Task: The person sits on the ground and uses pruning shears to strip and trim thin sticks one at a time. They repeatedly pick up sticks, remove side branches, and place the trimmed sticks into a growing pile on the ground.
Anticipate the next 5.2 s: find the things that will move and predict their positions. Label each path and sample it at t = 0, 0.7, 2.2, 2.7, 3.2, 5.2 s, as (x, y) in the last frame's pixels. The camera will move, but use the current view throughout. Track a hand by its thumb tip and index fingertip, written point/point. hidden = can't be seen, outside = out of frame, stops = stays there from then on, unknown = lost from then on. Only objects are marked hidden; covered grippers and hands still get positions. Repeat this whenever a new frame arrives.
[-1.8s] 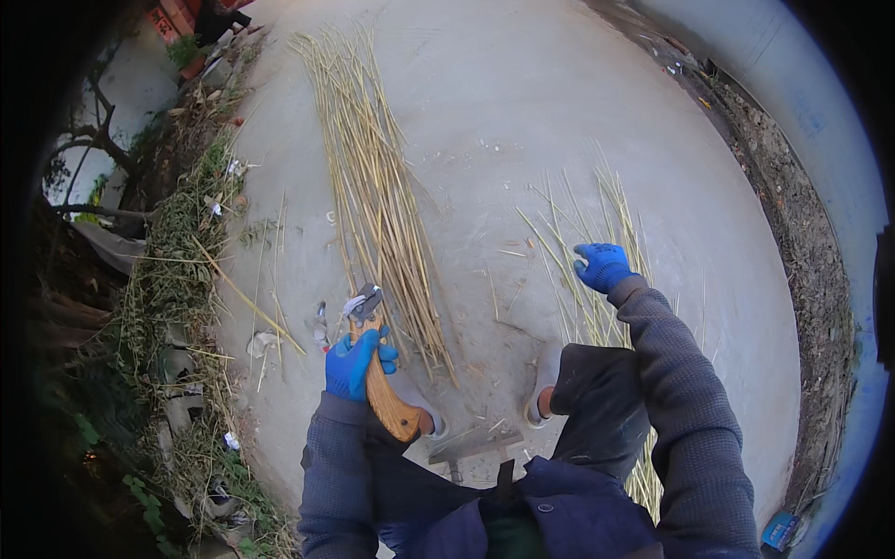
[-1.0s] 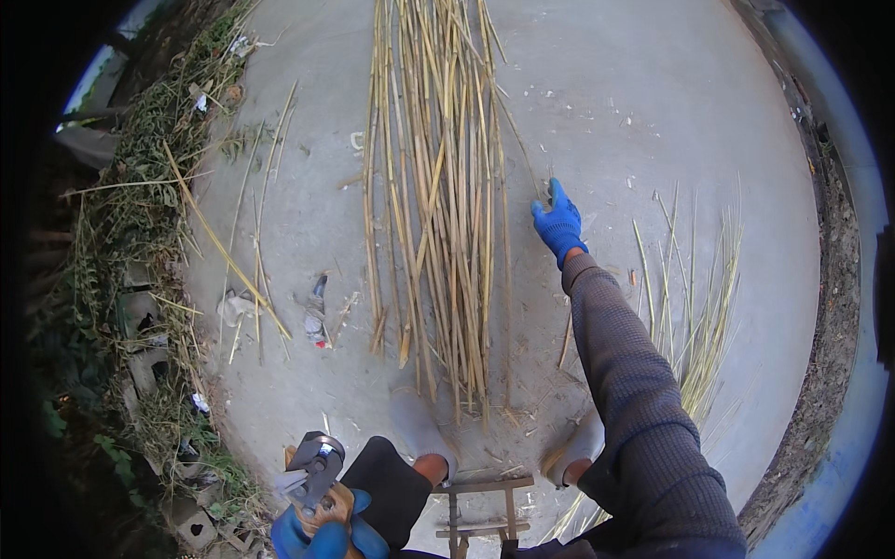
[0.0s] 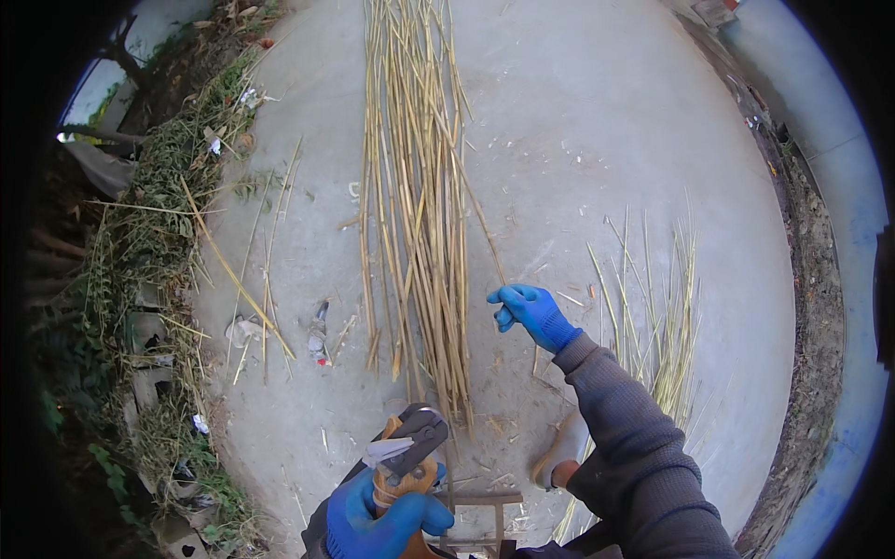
wooden-handled stripping shears: (404, 478) (362, 477) outside outside outside (500, 482)
long thin stick: (466, 182) (506, 289) hidden outside outside outside
left hand: (422, 491)/(428, 466) (351, 454)/(366, 428) outside outside outside (525, 474)/(523, 425)
right hand: (506, 293)/(494, 302) (568, 366)/(550, 359) outside outside outside outside

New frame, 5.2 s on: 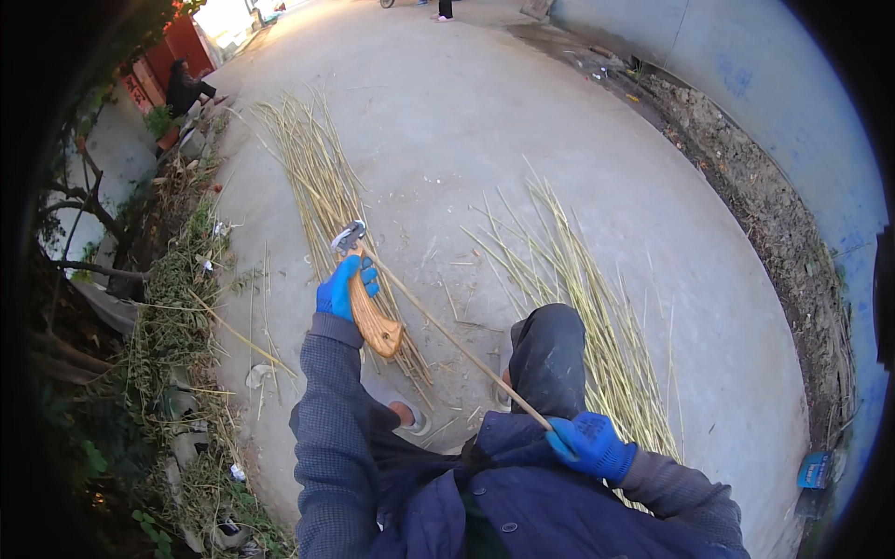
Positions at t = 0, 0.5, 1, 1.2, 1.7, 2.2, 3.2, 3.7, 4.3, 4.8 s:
wooden-handled stripping shears: (364, 289) (439, 336) (346, 309) (392, 324) (356, 324) (419, 351) (211, 350) (314, 336) (324, 329) (308, 340)
long thin stick: (385, 270) (432, 274) (385, 298) (417, 301) (400, 328) (423, 305) (524, 266) (622, 309) hidden hidden
left hand: (354, 259)/(362, 257) (440, 307)/(447, 310) (338, 280)/(346, 278) (385, 294)/(395, 293) (348, 299)/(358, 297) (410, 318)/(419, 316) (200, 331)/(203, 326) (307, 309)/(314, 304) (312, 303)/(324, 299) (299, 319)/(314, 320)
right hand: (542, 433)/(545, 424) (492, 358)/(488, 358) (587, 459)/(582, 454) (548, 419)/(536, 414) (532, 432)/(525, 427) (490, 369)/(487, 362) (753, 402)/(752, 393) (709, 456)/(710, 456) (702, 383)/(705, 370) (430, 314)/(433, 308)

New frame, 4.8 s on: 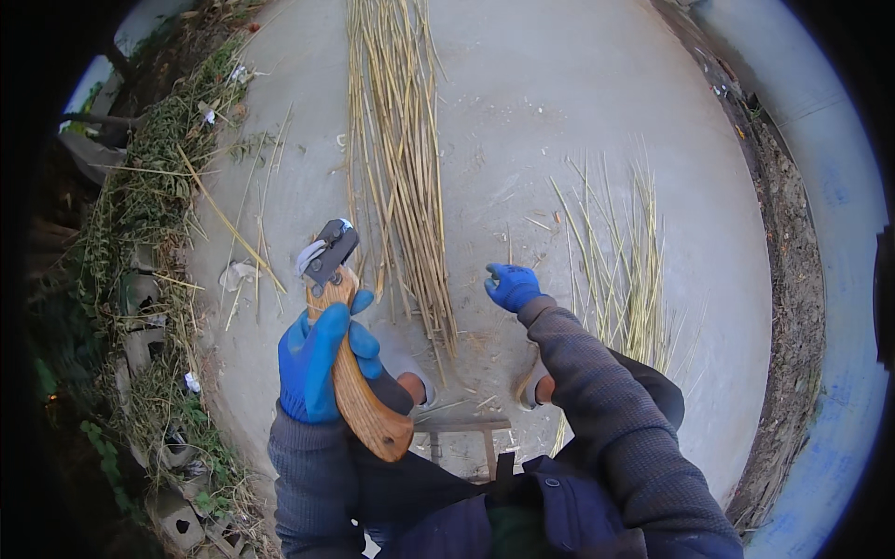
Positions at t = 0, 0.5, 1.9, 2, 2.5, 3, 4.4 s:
wooden-handled stripping shears: (344, 342) (341, 334) (335, 307) (336, 303) (397, 387) (451, 549) (440, 501)
long thin stick: (439, 189) (425, 168) (847, 407) hidden hidden (601, 431) (544, 544)
left hand: (335, 307)/(356, 299) (351, 336)/(367, 341) (325, 269)/(337, 265) (325, 268)/(337, 265) (412, 356)/(418, 350) (474, 546)/(471, 539) (463, 489)/(461, 482)
right hand: (488, 280)/(492, 271) (441, 265)/(450, 267) (733, 505)/(729, 494) (741, 517)/(738, 502) (638, 397)/(624, 396) (529, 309)/(520, 310) (468, 412)/(467, 420)

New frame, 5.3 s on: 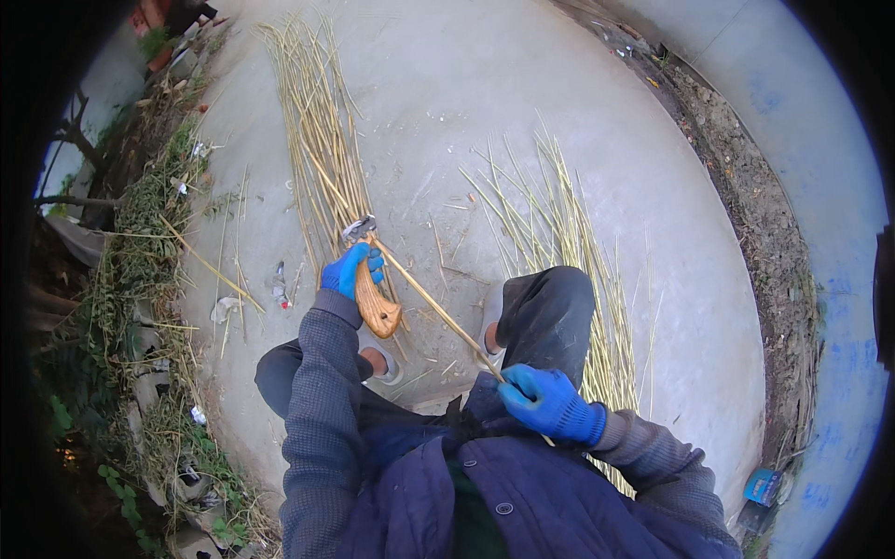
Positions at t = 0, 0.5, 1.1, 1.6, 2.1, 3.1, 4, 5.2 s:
wooden-handled stripping shears: (366, 277) (470, 301) (394, 227) (457, 256) (460, 272) (320, 225) (303, 139) (298, 271)
long thin stick: (385, 252) (486, 249) (448, 233) (483, 234) (483, 240) (472, 281) hidden hidden
left hand: (366, 246)/(373, 248) (481, 268)/(482, 273) (400, 195)/(401, 199) (456, 223)/(457, 227) (470, 239)/(470, 244) (318, 191)/(320, 191) (309, 112)/(314, 111) (292, 244)/(304, 246)
right hand: (504, 394)/(509, 389) (548, 344)/(532, 344) (585, 392)/(573, 393) (567, 372)/(557, 370) (580, 409)/(564, 408) (662, 422)/(662, 416) outside (431, 260)/(435, 254)

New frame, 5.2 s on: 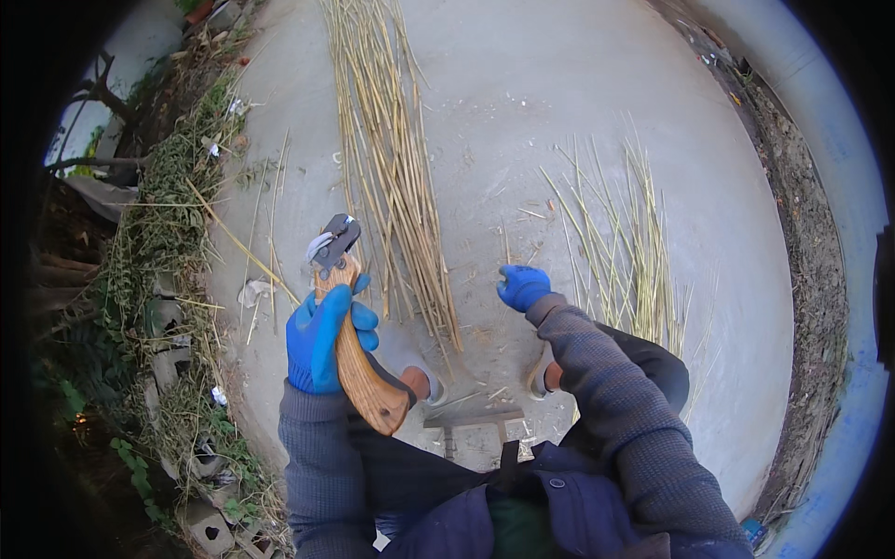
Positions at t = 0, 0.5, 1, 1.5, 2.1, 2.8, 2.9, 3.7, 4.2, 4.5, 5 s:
wooden-handled stripping shears: (347, 324) (319, 332) (329, 328) (341, 313) (442, 496) (460, 510) (457, 507) (464, 501) (481, 458) (484, 399) (514, 317)
long thin stick: hidden (435, 197) (435, 154) (464, 142) (587, 216) (572, 268) (554, 271) (667, 279) (662, 267) (602, 205) (559, 230)
left hand: (340, 291)/(354, 284) (327, 329)/(340, 330) (327, 318)/(343, 313) (331, 279)/(343, 274) (460, 497)/(460, 479) (482, 522)/(473, 496) (478, 521)/(466, 496) (480, 513)/(467, 486) (501, 475)/(488, 438) (525, 392)/(517, 358) (536, 285)/(532, 271)
right hand: (501, 282)/(505, 273) (444, 290)/(458, 291) (459, 285)/(460, 288) (531, 363)/(514, 356) (556, 359)/(538, 337) (492, 442)/(497, 415) (490, 452)/(495, 427) (710, 273)/(626, 239) (703, 227)/(608, 209) (578, 403)/(573, 346) (585, 416)/(591, 403)

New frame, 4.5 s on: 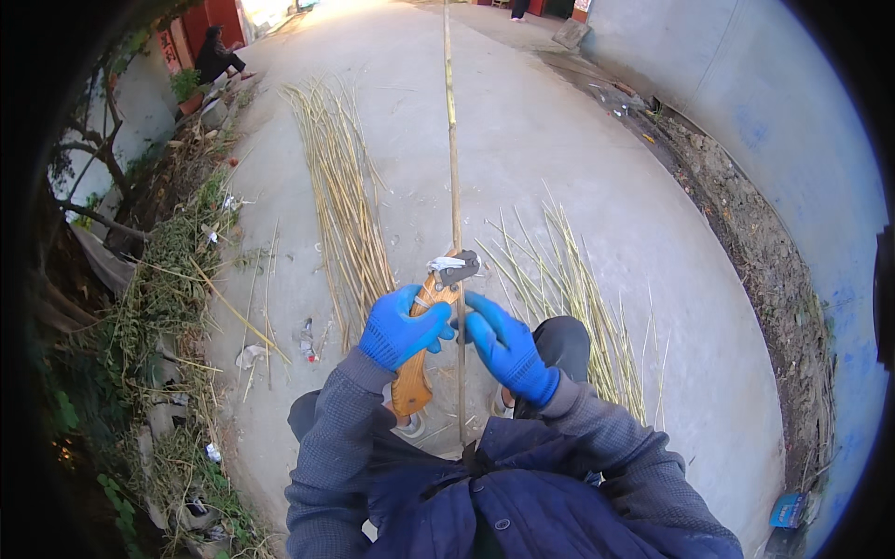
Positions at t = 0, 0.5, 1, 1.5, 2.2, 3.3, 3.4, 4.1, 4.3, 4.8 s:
wooden-handled stripping shears: (424, 324) (443, 296) (439, 292) (362, 281) (406, 310) (332, 279) (328, 279) (348, 306) (351, 310) (328, 319)
long thin stick: (456, 203) (451, 231) (463, 257) (420, 289) (440, 299) (499, 360) (501, 361) (629, 372) hidden hidden
left hand: (443, 308)/(440, 301) (448, 268)/(451, 271) (444, 262)/(446, 264) (362, 254)/(367, 255) (404, 283)/(408, 283) (326, 253)/(328, 255) (320, 252)/(321, 255) (348, 282)/(349, 282) (353, 282)/(354, 283) (322, 293)/(329, 291)
right hand: (477, 310)/(471, 287) (505, 351)/(508, 343) (576, 407)/(561, 396) (565, 435)/(561, 425) (530, 402)/(527, 397) (685, 488)/(686, 488) (695, 491)/(696, 491) (684, 504)/(684, 508) (691, 531)/(697, 524) (573, 294)/(579, 287)

